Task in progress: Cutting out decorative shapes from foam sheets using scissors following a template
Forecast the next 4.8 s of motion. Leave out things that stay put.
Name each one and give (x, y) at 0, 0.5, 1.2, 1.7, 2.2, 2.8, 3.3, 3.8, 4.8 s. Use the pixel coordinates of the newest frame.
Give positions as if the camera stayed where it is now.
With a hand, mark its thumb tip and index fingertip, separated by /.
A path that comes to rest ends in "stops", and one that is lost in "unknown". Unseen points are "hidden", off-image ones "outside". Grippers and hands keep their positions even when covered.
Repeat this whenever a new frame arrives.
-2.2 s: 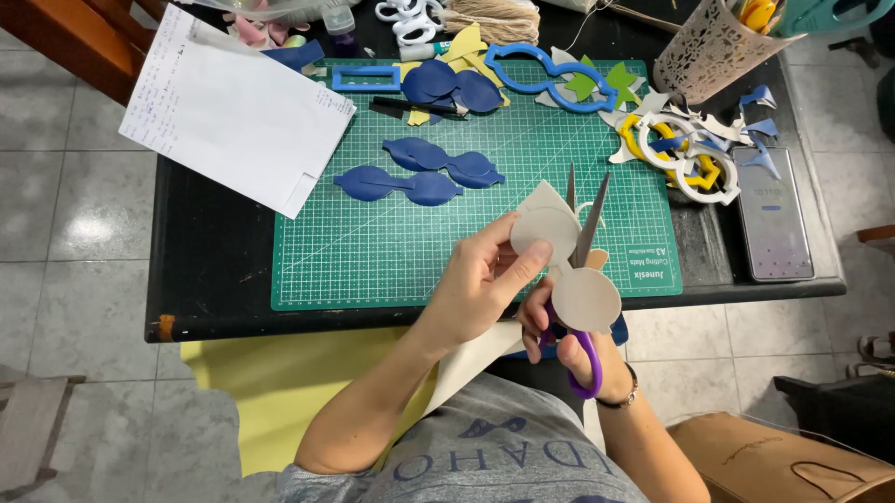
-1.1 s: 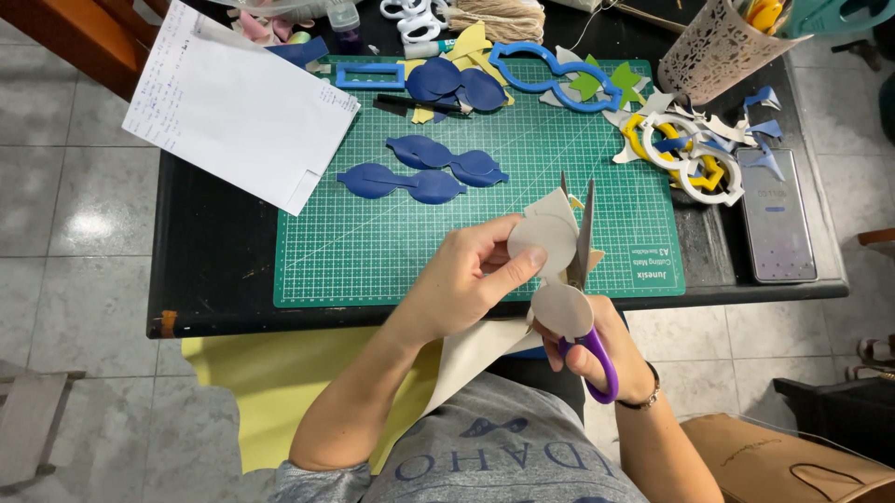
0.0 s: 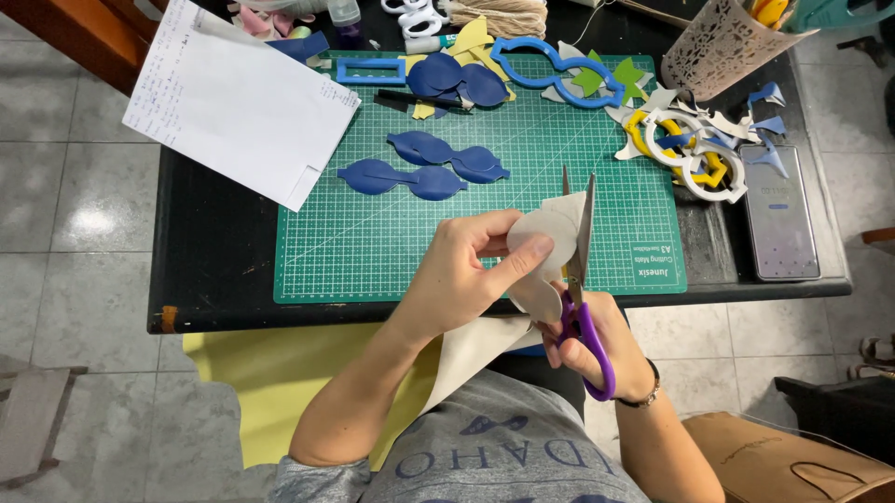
purple-handled scissors: (578, 293) (580, 297) (585, 299) (588, 298) (588, 295) (596, 297) (590, 302) (577, 301) (588, 261)
yellow double-circle foam cutout: (540, 268) (536, 266) (540, 267) (540, 268) (535, 272) (530, 276) (564, 289) (561, 290) (506, 241)
left hand: (550, 243)/(532, 264) (548, 245)/(537, 262) (554, 239)/(544, 258) (560, 242)/(556, 253) (555, 246)/(552, 259) (554, 249)/(542, 267) (571, 245)/(574, 248) (570, 239)/(574, 249) (536, 212)/(536, 213)
right hand: (564, 352)/(558, 342) (555, 355)/(561, 345) (566, 360)/(572, 340) (568, 367)/(571, 344) (567, 361)/(581, 339) (574, 360)/(594, 341) (561, 348)/(562, 352) (547, 334)/(533, 347) (567, 308)/(595, 303)

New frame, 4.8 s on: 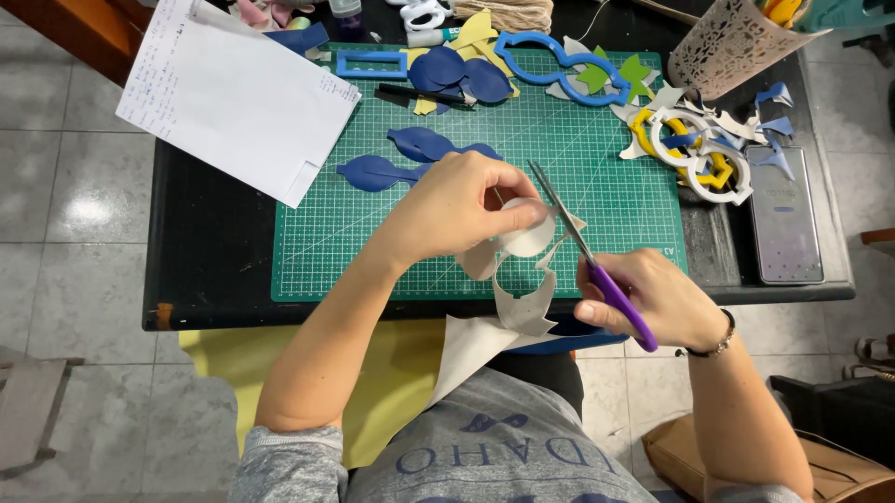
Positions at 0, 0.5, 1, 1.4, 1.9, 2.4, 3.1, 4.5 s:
purple-handled scissors: (592, 263) (544, 248) (546, 249) (549, 250) (575, 214) (586, 287) (689, 186) (562, 303)
yellow double-circle foam cutout: (509, 242) (413, 104) (441, 150) stops
white-backed foam piece with traced outlines: (527, 305) (526, 301) (530, 306) (531, 306) (544, 319) (536, 326) (544, 256) (479, 271)
large yellow foam sheet: (357, 384) (357, 384) (357, 384) (357, 384) (303, 378) (295, 379) (288, 389) (288, 389)
left hand: (541, 213)/(540, 214) (412, 83)/(406, 83) (505, 196)/(489, 176) (520, 306)/(501, 284) (552, 300)/(537, 292) (551, 298)/(537, 284) (553, 261)/(564, 280) (545, 257)/(536, 269)
right hand: (569, 310)/(598, 305) (522, 284)/(571, 278) (529, 286)/(561, 273) (534, 286)/(561, 270) (551, 251)/(580, 239) (580, 321)/(597, 295) (605, 223)/(647, 219) (531, 364)/(529, 333)

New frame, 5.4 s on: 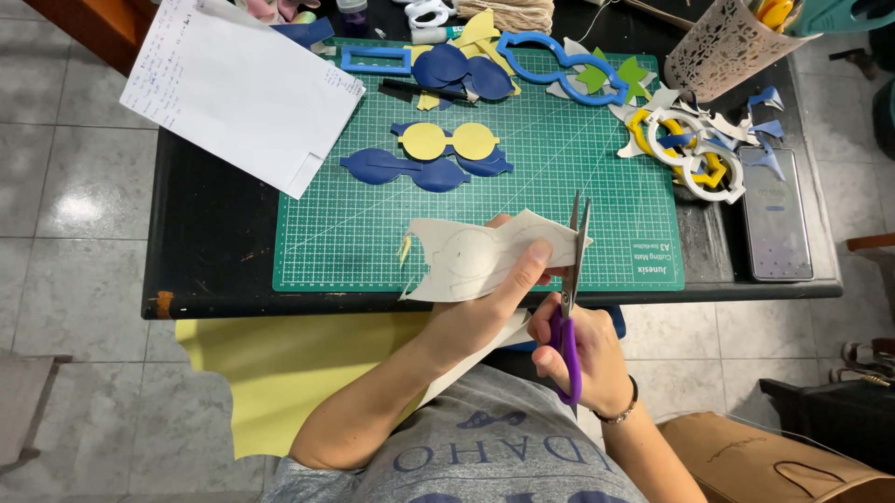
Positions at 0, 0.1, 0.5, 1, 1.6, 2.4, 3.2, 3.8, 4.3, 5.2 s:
purple-handled scissors: (569, 305) (570, 304) (576, 304) (585, 308) (586, 307) (581, 295) (584, 298) (587, 299) (589, 295) (590, 304)
white-backed foam piece with traced outlines: (489, 257) (496, 255) (505, 183) (536, 194) (537, 192) (530, 221) (542, 206) (538, 201) (556, 197) (556, 192)
left hand: (545, 252)/(540, 262) (561, 259)/(543, 251) (547, 234)/(538, 239) (557, 231)/(551, 235) (555, 248)/(551, 251) (570, 265)/(560, 286) (563, 249)/(545, 248) (555, 251)/(520, 239) (571, 257)/(544, 174) (564, 250)/(533, 148)
right hand: (531, 352)/(543, 344) (532, 349)/(542, 341) (546, 358)/(554, 339) (563, 372)/(563, 335) (562, 371)/(574, 345) (574, 368)/(537, 334) (566, 362)/(546, 340) (570, 362)/(553, 340) (573, 355)/(558, 332) (576, 362)/(578, 352)

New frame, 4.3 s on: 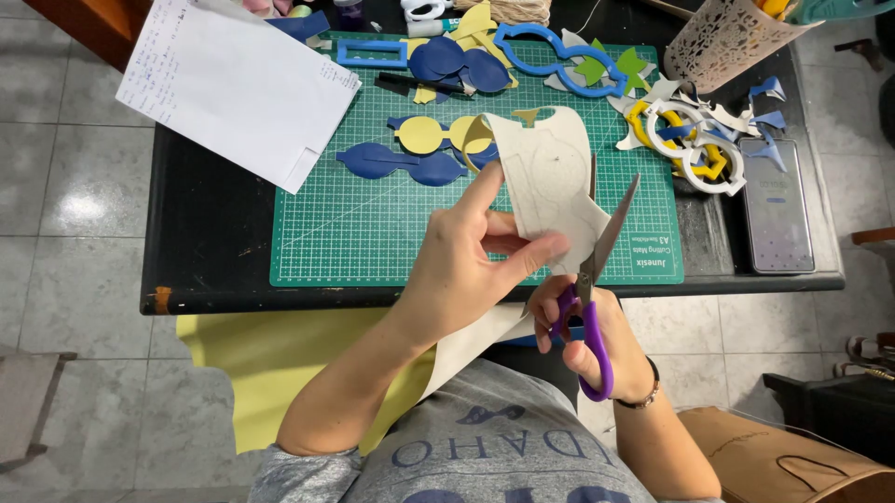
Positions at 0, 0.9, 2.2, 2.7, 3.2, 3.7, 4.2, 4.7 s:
purple-handled scissors: (586, 288) (587, 297) (591, 299) (603, 308) (595, 304) (576, 313) stops
white-backed foam piece with traced outlines: (551, 189) (551, 183) (568, 203) (573, 208) (575, 211) (559, 225) stops
left hand: (567, 249)/(540, 165) (559, 242)/(528, 139) (553, 271)/(551, 149) (556, 282)/(569, 168) (559, 259)/(560, 167) (564, 265)/(551, 167) (563, 267)/(536, 185) (564, 232)/(552, 239)
right hand: (569, 348)/(555, 326) (572, 355)/(575, 345) (586, 368)/(584, 346) (595, 374)/(605, 350) (592, 371)/(591, 350) (560, 364)/(546, 349) (556, 353)/(549, 347) (544, 347)/(545, 338)

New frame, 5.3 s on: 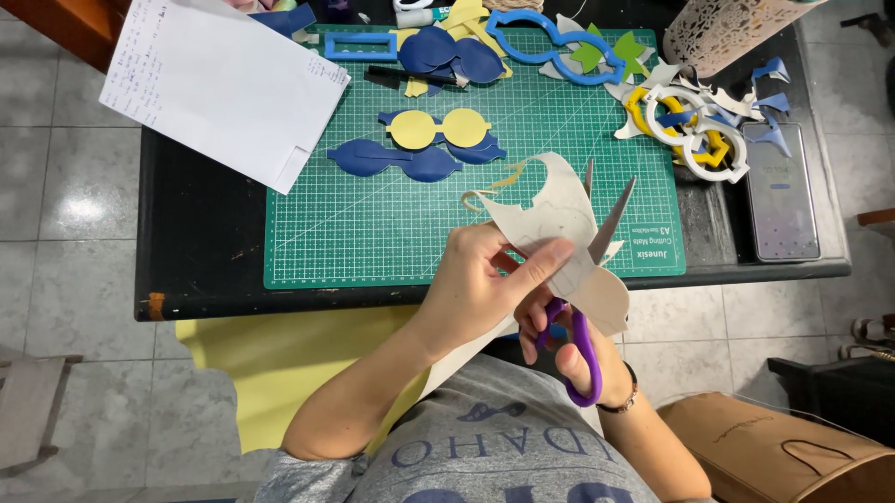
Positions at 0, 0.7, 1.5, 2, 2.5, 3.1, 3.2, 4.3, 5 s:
left hand: (565, 250)/(559, 251) (560, 245)/(549, 247) (566, 242)/(564, 232) (573, 216)/(558, 189) (569, 241)/(569, 154) (565, 246)/(569, 135) stops
right hand: (565, 354)/(527, 330) (557, 349)/(540, 331) (574, 353)/(553, 338) (571, 335)/(553, 323) (570, 340)/(555, 327) (573, 339)/(566, 346) (572, 342)/(562, 350) (575, 352)/(577, 346) (586, 356)/(588, 344)

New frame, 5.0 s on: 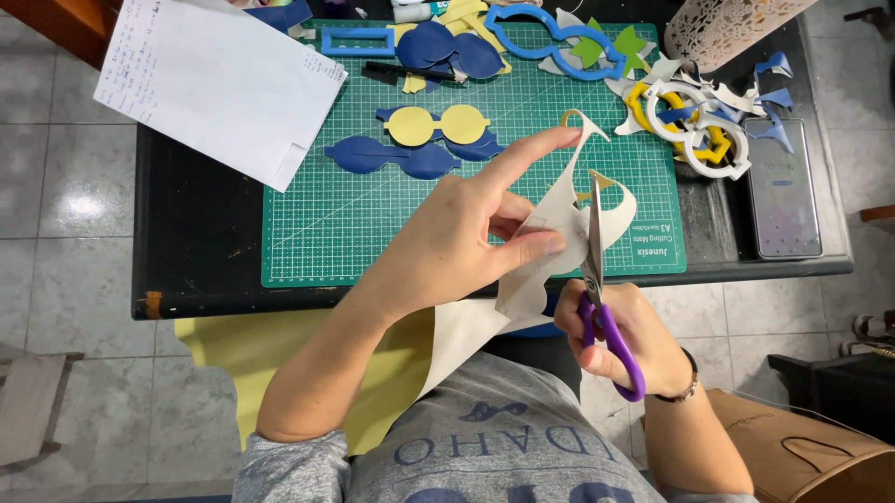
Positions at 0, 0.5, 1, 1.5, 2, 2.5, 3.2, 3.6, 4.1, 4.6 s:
purple-handled scissors: (596, 291) (602, 294) (607, 296) (583, 293) (582, 293) (587, 283) (592, 282) (595, 281) (588, 273) (592, 274)
white-backed foam piece with traced outlines: (550, 240) (547, 244) (550, 241) (561, 265) (560, 269) (561, 230) (556, 223) (552, 225) (548, 176) (572, 156)
left hand: (565, 244)/(573, 132) (560, 253)/(577, 142) (564, 244)/(549, 198) (570, 238)/(561, 247) (569, 236)/(560, 250) (558, 222)/(558, 224) (549, 213)/(547, 227) (551, 208)/(553, 218) (574, 221)/(562, 235) (558, 209)/(557, 223)
right hand: (587, 355)/(588, 341) (591, 359)/(603, 345) (593, 359)/(608, 342) (557, 348)/(541, 353) (555, 345)/(540, 346) (566, 340)/(552, 325) (573, 337)/(581, 329) (570, 335)/(583, 337) (548, 315)/(554, 314) (565, 338)/(565, 309)

